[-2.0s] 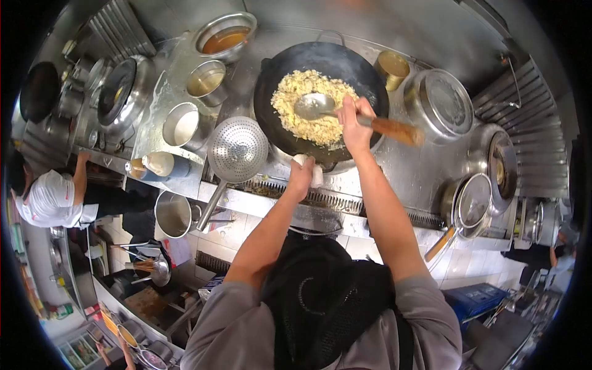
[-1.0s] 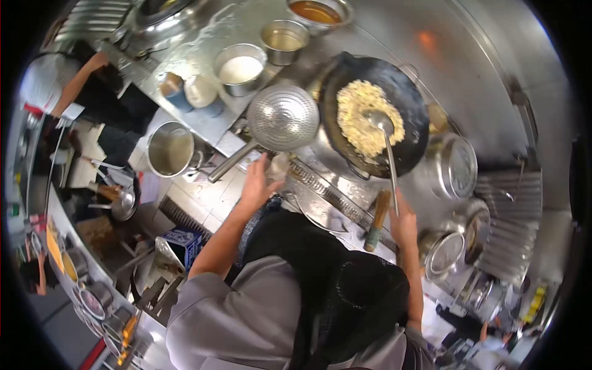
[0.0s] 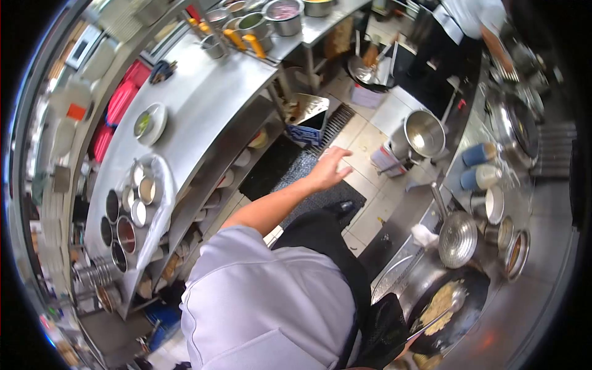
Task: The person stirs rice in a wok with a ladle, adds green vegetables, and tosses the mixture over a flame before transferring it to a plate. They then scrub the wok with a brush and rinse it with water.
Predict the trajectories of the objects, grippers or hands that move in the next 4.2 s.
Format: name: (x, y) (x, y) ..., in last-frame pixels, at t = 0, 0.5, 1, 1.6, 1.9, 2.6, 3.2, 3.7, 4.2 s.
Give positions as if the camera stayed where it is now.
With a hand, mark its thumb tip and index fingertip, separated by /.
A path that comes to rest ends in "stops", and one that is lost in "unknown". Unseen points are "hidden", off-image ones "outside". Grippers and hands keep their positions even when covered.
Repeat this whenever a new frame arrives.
steel ladle with wooden handle: (427, 326) (433, 308) (427, 329) (418, 353) outside (401, 349) (423, 330) (395, 354) outside
small steel bowl: (142, 125) (142, 125) (145, 118) (430, 263) (470, 351) (471, 306) (201, 100) (181, 97) hidden
left hand: (350, 167)/(350, 151) (160, 114)/(160, 117) (148, 122)/(149, 120) (408, 221)/(420, 213) (472, 297)/(476, 299) (444, 247)/(444, 243) (208, 108)/(207, 111) (392, 206)/(394, 202) (418, 243)/(429, 233)
right hand: (410, 332)/(423, 327) (401, 306)/(406, 305) (421, 324)/(417, 324) (387, 359)/(399, 361) outside (374, 353)/(385, 358) (419, 326)/(424, 325) (373, 367)/(390, 366) outside

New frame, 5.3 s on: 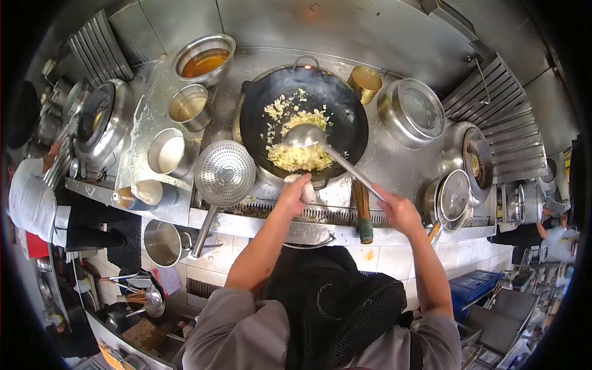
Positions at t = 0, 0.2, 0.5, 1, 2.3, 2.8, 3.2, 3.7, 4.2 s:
black wok: (304, 124) (305, 126) (308, 165) (311, 157) (306, 184) (311, 175) (305, 146) (304, 119) (302, 122)
steel ladle with wooden handle: (353, 172) (375, 163) (386, 220) (367, 192) (370, 212) (378, 212) (377, 187) (366, 85) (299, 85)
white cloth: (303, 187) (306, 193) (312, 231) (316, 216) (314, 261) (316, 240) (308, 216) (303, 184) (304, 185)
left hand: (307, 172)/(307, 173) (313, 181)/(311, 181) (316, 214)/(316, 209) (316, 210)/(318, 210) (315, 243)/(313, 238) (320, 230)/(319, 226) (311, 208)/(308, 205) (305, 177)/(303, 174) (307, 177)/(298, 179)
right hand: (378, 200)/(373, 180) (392, 201)/(392, 183) (418, 229)/(408, 212) (393, 213)/(384, 197) (396, 218)/(388, 201) (408, 225)/(397, 208) (400, 194)/(385, 191) (388, 31)/(384, 52) (264, 77)/(288, 93)

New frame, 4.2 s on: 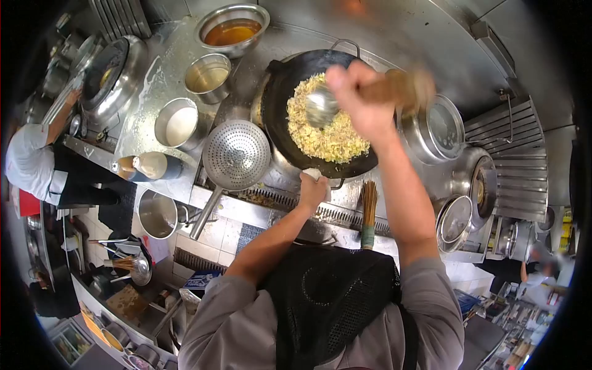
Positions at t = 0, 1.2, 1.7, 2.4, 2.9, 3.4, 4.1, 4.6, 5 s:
black wok: (326, 115) (331, 115) (328, 115) (335, 165) (350, 171) (330, 123) (329, 117) (328, 116) (325, 132)
steel ladle with wooden handle: (356, 95) (417, 123) (373, 133) (383, 216) (403, 222) (373, 134) (381, 138) (394, 130) (386, 166)
white cloth: (317, 181) (314, 182) (314, 181) (319, 233) (337, 224) (314, 184) (310, 183) (309, 183) (300, 201)
left hand: (322, 174)/(312, 173) (318, 176)/(311, 172) (321, 174)/(321, 173) (326, 222)/(328, 221) (338, 223)/(339, 222) (317, 178)/(315, 173) (316, 179)/(315, 175) (315, 176)/(314, 171) (308, 189)/(307, 183)
right hand: (320, 76)/(340, 99) (440, 96)/(429, 111) (399, 106)/(395, 124) (394, 193)/(391, 206) (411, 211)/(400, 220) (382, 112)/(379, 130) (411, 128)/(403, 143) (411, 98)/(406, 115) (403, 146)/(401, 165)

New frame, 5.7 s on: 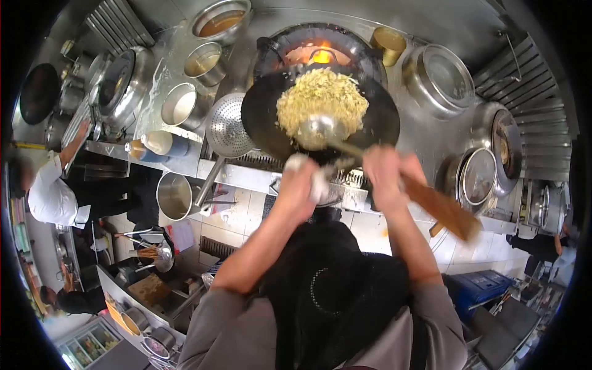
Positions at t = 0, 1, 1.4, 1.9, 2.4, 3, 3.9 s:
black wok: (320, 113) (316, 76) (316, 75) (315, 73) (310, 121) (314, 125) (315, 74)
steel ladle with wooden handle: (375, 161) (352, 82) (381, 68) (344, 51) (361, 152) (392, 116) (359, 75)
white cloth: (311, 177) (304, 140) (297, 139) (295, 136) (296, 201) (306, 210) (301, 141)
left hand: (315, 168)/(318, 168) (309, 131)/(307, 128) (301, 133)/(300, 127) (302, 130)/(302, 128) (304, 178)/(306, 176) (311, 190)/(308, 183) (307, 133)/(305, 126)
right hand: (384, 144)/(377, 158) (364, 63)/(369, 84) (398, 33)/(395, 50) (362, 29)/(359, 44) (364, 120)/(367, 138) (403, 85)/(397, 108) (374, 52)/(375, 69)

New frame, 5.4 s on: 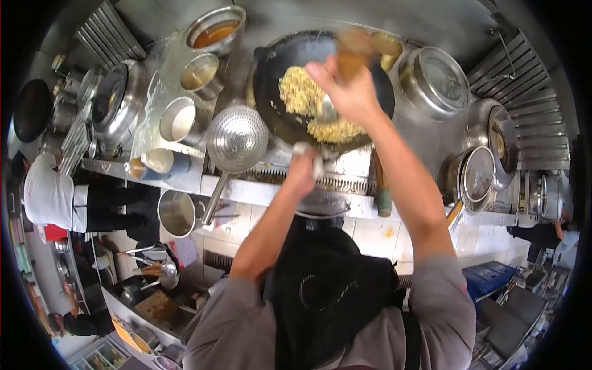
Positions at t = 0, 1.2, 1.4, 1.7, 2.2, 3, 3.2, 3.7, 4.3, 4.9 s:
black wok: (323, 92) (315, 89) (317, 84) (315, 84) (318, 84) (319, 138) (315, 121) (314, 118) (309, 121) (319, 105)
steel ladle with wooden handle: (339, 85) (357, 91) (344, 131) (344, 134) (364, 145) (377, 170) (370, 161) (361, 156) (363, 158) (340, 179)
white cloth: (311, 159) (309, 150) (306, 147) (306, 146) (304, 149) (320, 223) (312, 175) (310, 202) (301, 198) (285, 187)
left hand: (316, 152)/(317, 151) (310, 141)/(310, 138) (307, 138)/(306, 136) (310, 137)/(309, 136) (312, 138)/(313, 138) (326, 209)/(324, 202) (313, 171)/(316, 172) (314, 190)/(313, 185) (307, 188)/(306, 183) (289, 183)/(278, 168)
right hand: (314, 71)/(333, 89) (369, 59)/(370, 77) (342, 137)/(346, 127) (376, 150)/(361, 140) (390, 182)/(383, 158) (407, 197)/(397, 174) (404, 190)/(391, 166) (387, 190)/(383, 166) (380, 201)/(383, 175) (360, 192)/(356, 200)

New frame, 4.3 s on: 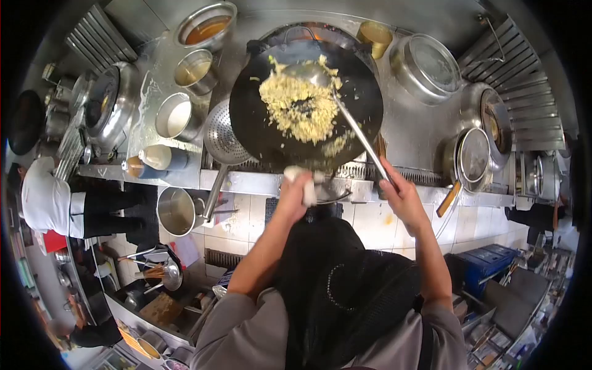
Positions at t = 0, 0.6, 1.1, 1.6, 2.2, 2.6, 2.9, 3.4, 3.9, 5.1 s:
black wok: (306, 106) (315, 91) (315, 122) (314, 91) (314, 94) (338, 149) (381, 220) (369, 366) outside (369, 357)
steel ladle with wooden handle: (363, 139) (344, 156) (367, 163) (390, 162) (341, 186) (341, 259) (330, 335) outside outside outside
white cloth: (303, 183) (285, 174) (300, 198) (285, 176) (289, 173) (264, 198) (281, 209) (325, 314) (327, 327) (320, 326)
left hand: (308, 172)/(307, 168) (290, 170)/(278, 156) (309, 180)/(310, 171) (292, 171)/(275, 154) (298, 165)/(299, 161) (273, 196)/(275, 195) (286, 220)/(291, 220) (326, 321)/(329, 322) (329, 335)/(333, 334) (323, 332)/(327, 329)
right hand: (382, 180)/(383, 154) (364, 168)/(361, 176) (378, 183)/(377, 179) (400, 174)/(411, 184) (349, 205)/(343, 195) (336, 274)/(338, 249) (313, 353)/(327, 331) outside outside outside

